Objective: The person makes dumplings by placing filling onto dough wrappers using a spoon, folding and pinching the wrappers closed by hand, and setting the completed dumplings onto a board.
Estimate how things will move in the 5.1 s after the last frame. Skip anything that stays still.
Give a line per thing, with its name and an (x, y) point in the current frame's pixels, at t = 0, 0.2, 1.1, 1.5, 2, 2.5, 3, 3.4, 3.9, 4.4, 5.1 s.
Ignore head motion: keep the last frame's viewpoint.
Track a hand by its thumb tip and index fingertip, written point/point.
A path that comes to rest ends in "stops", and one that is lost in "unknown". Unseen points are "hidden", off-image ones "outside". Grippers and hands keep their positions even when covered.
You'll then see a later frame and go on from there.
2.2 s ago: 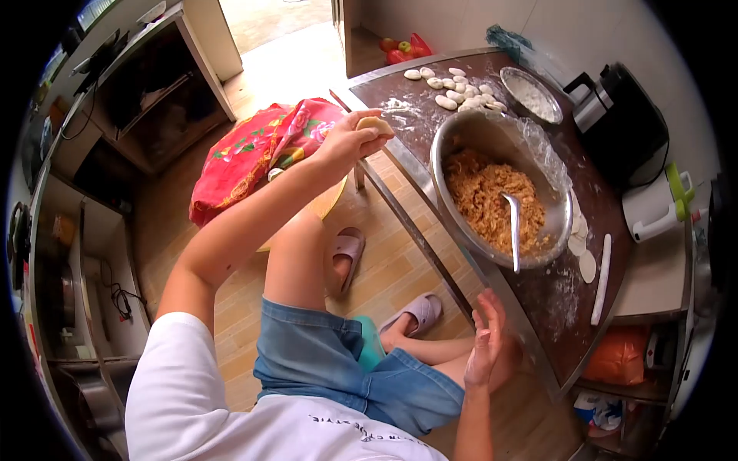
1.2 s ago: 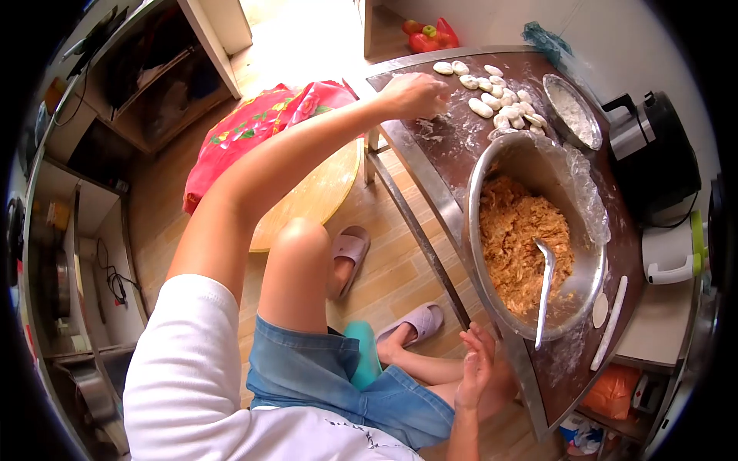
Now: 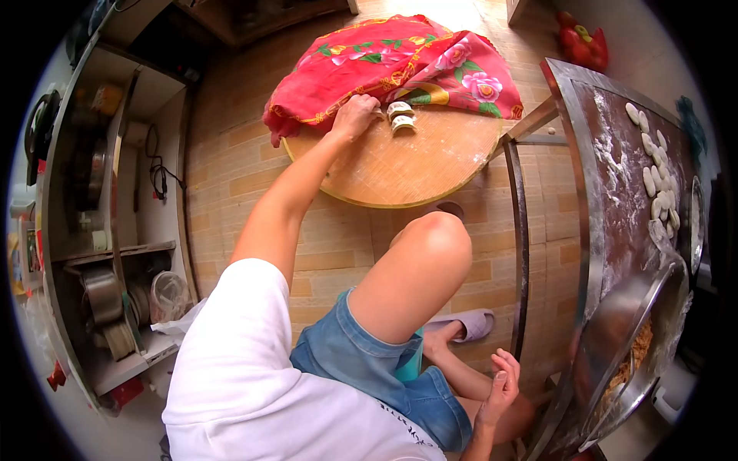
round dough wrapper: hidden hidden (613, 409) outside outside (502, 417) (502, 412) (508, 417) (508, 440) (519, 427) (532, 418)
metal spoon: (615, 393) (615, 393) (615, 393) (615, 393) (615, 393) (625, 386) (656, 339) (613, 358) (657, 314) (611, 397) (605, 403)
left hand: (377, 115)/(377, 104) (370, 111)/(368, 98) (492, 425)/(508, 409) outside/(530, 452) (527, 432)/(524, 445) (513, 415)/(510, 405) (504, 415)/(506, 407) (508, 419)/(510, 412) (502, 444)/(508, 437) (519, 429)/(536, 414) (551, 416)/(551, 398)
right hand: (503, 370)/(494, 359) (504, 391)/(494, 379) (617, 401)/(617, 401) (587, 458)/(588, 456) outside (602, 432)/(618, 422) (656, 392)/(661, 378) (616, 405)/(626, 401) (658, 370)/(661, 364) (606, 454)/(616, 433) (627, 446)/(617, 426)

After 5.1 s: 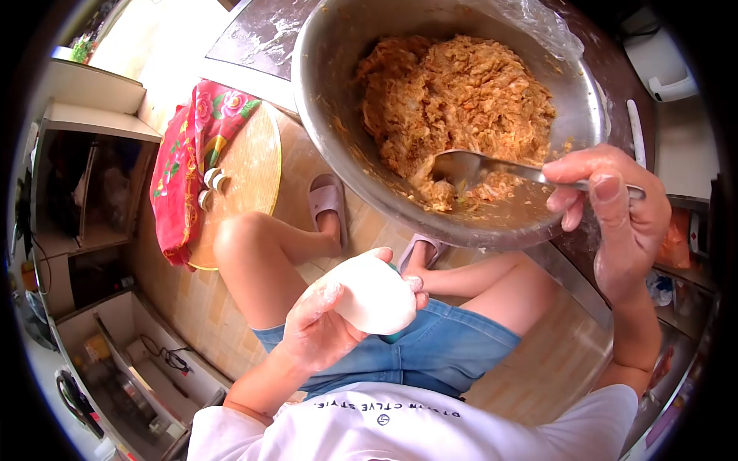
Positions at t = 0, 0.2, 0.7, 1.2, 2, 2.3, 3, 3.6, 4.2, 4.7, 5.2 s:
round dough wrapper: (372, 295) (379, 301) (381, 300) (383, 299) (378, 301) (381, 336) (412, 386) (389, 382) (401, 407) (397, 371) (393, 276)
metal spoon: (517, 171) (502, 150) (493, 180) (519, 166) (524, 176) (586, 149) (510, 367) (487, 350) (528, 360) (549, 351) (558, 173)
right hand: (608, 182)/(552, 176) (586, 251)/(560, 183) (517, 258)/(520, 211) (617, 165)/(564, 169) (600, 182)/(561, 192) (697, 168)/(654, 157) outside/(528, 446) (511, 416)/(485, 427) outside/(581, 434) outside/(573, 439) (595, 186)/(577, 173)

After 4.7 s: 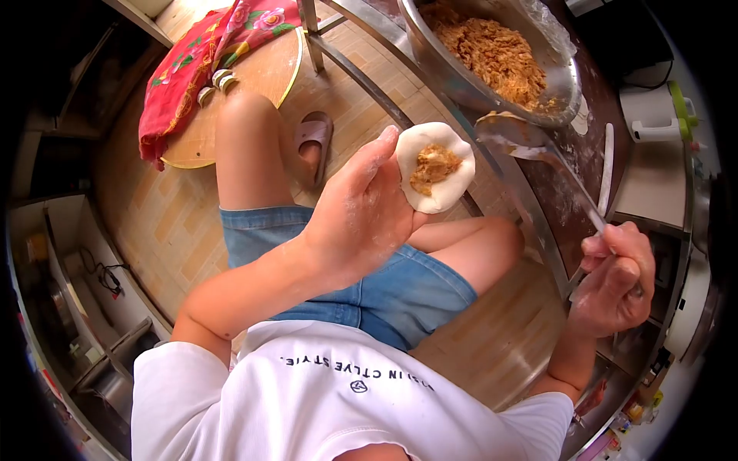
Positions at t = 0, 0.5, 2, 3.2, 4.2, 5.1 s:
round dough wrapper: (435, 167) (413, 137) (437, 136) (473, 126) (467, 132) (445, 133)
metal spoon: (558, 163) (548, 76) (560, 72) (556, 101) (564, 142) (586, 86)
left hand: (395, 124)/(458, 137) (385, 108)/(423, 126) (406, 91)/(446, 114) (447, 87)/(470, 110) (429, 87)/(482, 117) (413, 98)/(459, 116)
right hand: (630, 273)/(606, 228) (571, 79)/(561, 81) (594, 92)/(580, 90) (624, 93)/(589, 92) (604, 216)/(595, 195) (655, 164)/(624, 153)

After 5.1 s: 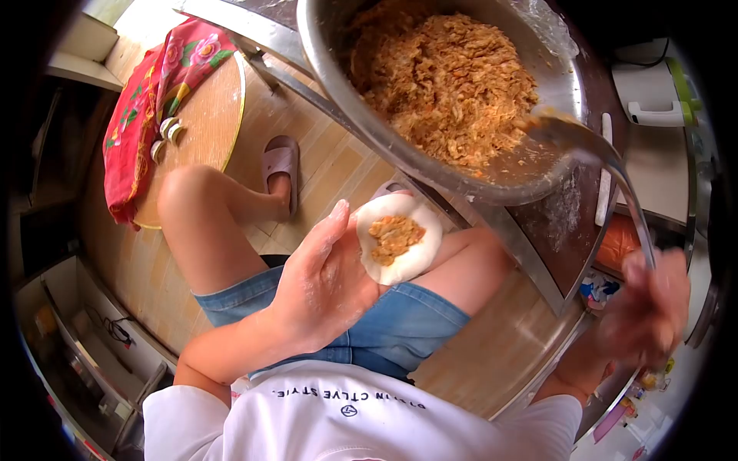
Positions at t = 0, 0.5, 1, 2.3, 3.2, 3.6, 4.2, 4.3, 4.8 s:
round dough wrapper: (397, 237) (399, 220) (398, 221) (394, 211) (395, 220) (396, 219) (409, 217) (413, 216) (415, 236)
metal spoon: (611, 164) (514, 133) (533, 106) (551, 125) (506, 112) (523, 110) (558, 125) (569, 123) (671, 161)
left hand: (348, 198)/(417, 197) (359, 176)/(413, 181) (352, 176)/(409, 187) (328, 161)/(408, 164) (337, 175)/(398, 164) (355, 176)/(398, 165) (363, 179)/(414, 172) (364, 176)/(423, 175) (355, 179)/(434, 184)
right hand: (665, 343)/(638, 286) (548, 206)/(534, 167) (631, 93)/(586, 100) (665, 132)/(610, 123) (555, 172)/(534, 151) (629, 121)/(583, 140) (634, 100)/(608, 105) (638, 103)/(613, 99) unknown

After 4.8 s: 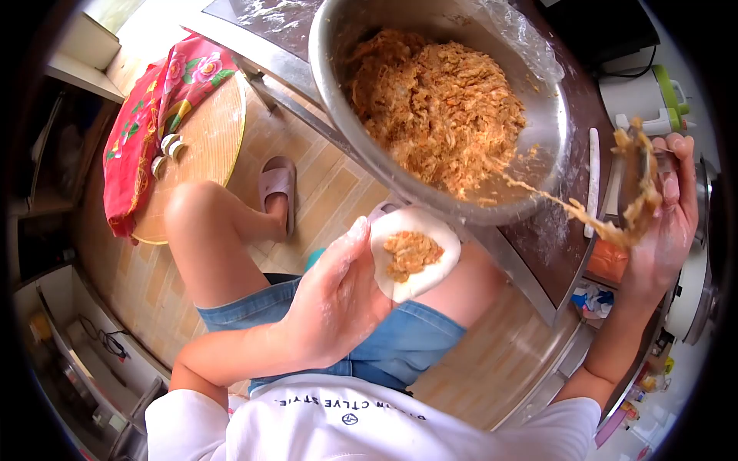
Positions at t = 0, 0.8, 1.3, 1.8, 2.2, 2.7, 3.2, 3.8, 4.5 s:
round dough wrapper: (413, 254) (390, 381) (397, 381) (390, 379) (370, 355) (376, 379) (368, 361) (387, 389) (392, 394)
metal spoon: (646, 173) (461, 356) (499, 354) (478, 382) (499, 374) (481, 366) (513, 162) stops
left hand: (361, 204)/(429, 207) (317, 350)/(423, 341) (328, 358)/(431, 335) (327, 347)/(429, 341) (315, 318)/(404, 317) (318, 338)/(417, 344) (283, 328)/(401, 313) (300, 362)/(421, 341) (319, 355)/(431, 356)
right hand: (689, 163)/(670, 138) (473, 421)/(457, 428) outside/(515, 433) (473, 457)/outside (491, 425)/(470, 455) outside/(510, 438) (449, 392)/(493, 322) (392, 451)/(402, 377) (407, 455)/(416, 362)

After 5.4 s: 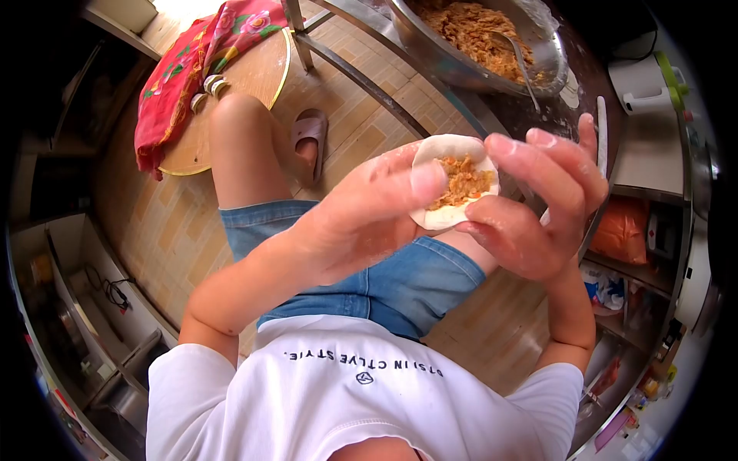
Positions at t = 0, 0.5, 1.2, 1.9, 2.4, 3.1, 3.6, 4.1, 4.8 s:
round dough wrapper: (455, 182) (471, 211) (459, 188) (463, 197) (465, 194) (461, 197) (447, 190) (438, 192) (447, 210)
left hand: (441, 157)/(484, 153) (474, 232)/(488, 135) (425, 200)/(450, 148) (437, 210)/(461, 163) (438, 213)/(478, 170) (433, 210)/(475, 161) (467, 236)/(449, 127) (444, 216)/(436, 125) (450, 230)/(473, 169)
right hand: (472, 199)/(486, 199) (493, 254)/(536, 162) (462, 208)/(502, 187) (466, 208)/(505, 183) (470, 204)/(498, 198) (456, 215)/(495, 176) (460, 205)/(499, 188) (454, 192)/(488, 185) (433, 234)/(493, 197)

